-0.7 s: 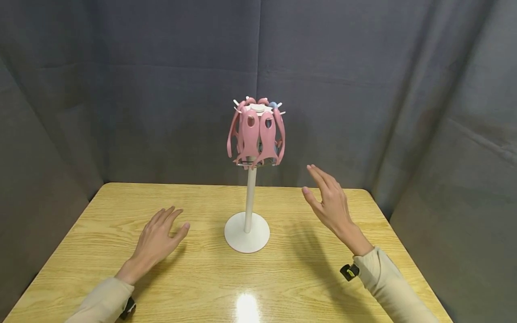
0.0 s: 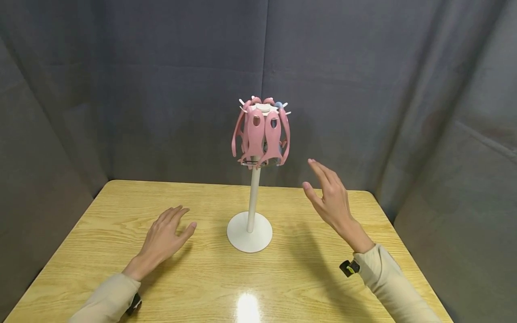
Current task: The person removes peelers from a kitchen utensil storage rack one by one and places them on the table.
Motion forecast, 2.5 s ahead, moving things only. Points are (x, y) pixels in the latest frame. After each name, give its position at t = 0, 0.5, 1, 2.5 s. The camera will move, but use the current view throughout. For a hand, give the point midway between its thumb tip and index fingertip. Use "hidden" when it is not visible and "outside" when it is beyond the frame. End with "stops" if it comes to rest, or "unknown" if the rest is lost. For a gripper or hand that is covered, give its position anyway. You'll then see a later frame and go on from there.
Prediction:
left hand: (197, 213) (199, 213) (203, 212) (219, 209)
right hand: (305, 172) (302, 165) (299, 160) (293, 138)

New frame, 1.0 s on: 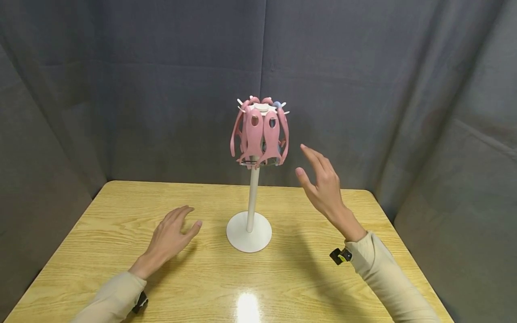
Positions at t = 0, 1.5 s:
left hand: (202, 212) (219, 209)
right hand: (298, 159) (292, 138)

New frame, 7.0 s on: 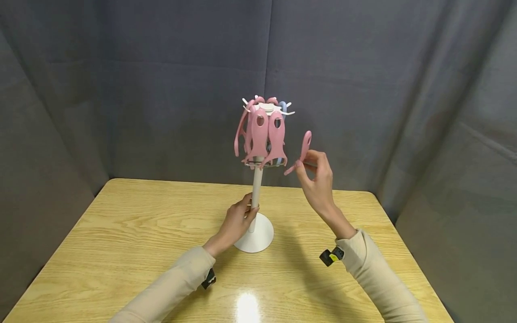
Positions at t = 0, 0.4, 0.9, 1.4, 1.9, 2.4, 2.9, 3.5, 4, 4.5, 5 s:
pink peeler: (302, 156) (300, 165) (299, 175) (298, 181) (296, 183) (296, 185) (294, 189) (292, 195) (290, 200) (289, 205) (287, 212)
right hand: (298, 159) (297, 168) (297, 177) (295, 182) (294, 184) (294, 187) (292, 191) (290, 196) (289, 201) (288, 207) (287, 214)

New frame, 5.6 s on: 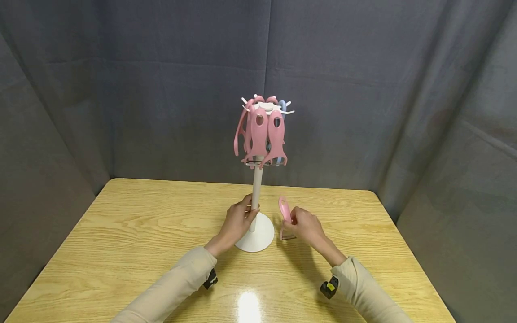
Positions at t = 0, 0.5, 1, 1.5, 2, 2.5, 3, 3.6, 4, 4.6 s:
pink peeler: (287, 218) (287, 224) (286, 227) stops
right hand: (287, 220) (287, 224) (285, 225) (285, 227) (286, 226) (286, 221) (285, 218) (283, 215) (283, 215) (283, 210)

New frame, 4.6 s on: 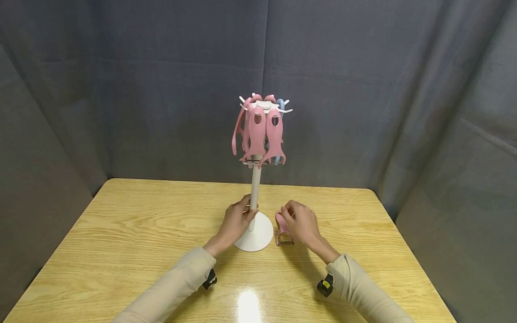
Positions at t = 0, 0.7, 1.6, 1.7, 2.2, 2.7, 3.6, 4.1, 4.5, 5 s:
right hand: (282, 209) (286, 195) (288, 189) (289, 187) (291, 183) (294, 177) (297, 166) (294, 158) (286, 153) (276, 148)

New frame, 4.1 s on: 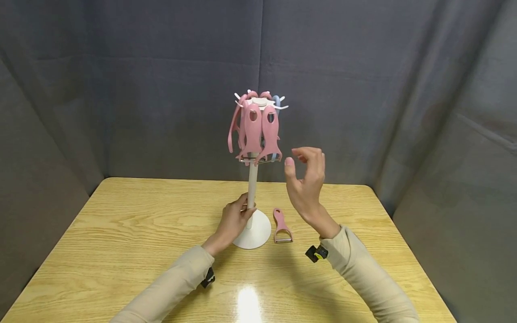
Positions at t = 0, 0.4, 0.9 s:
right hand: (291, 155) (282, 150) (273, 145)

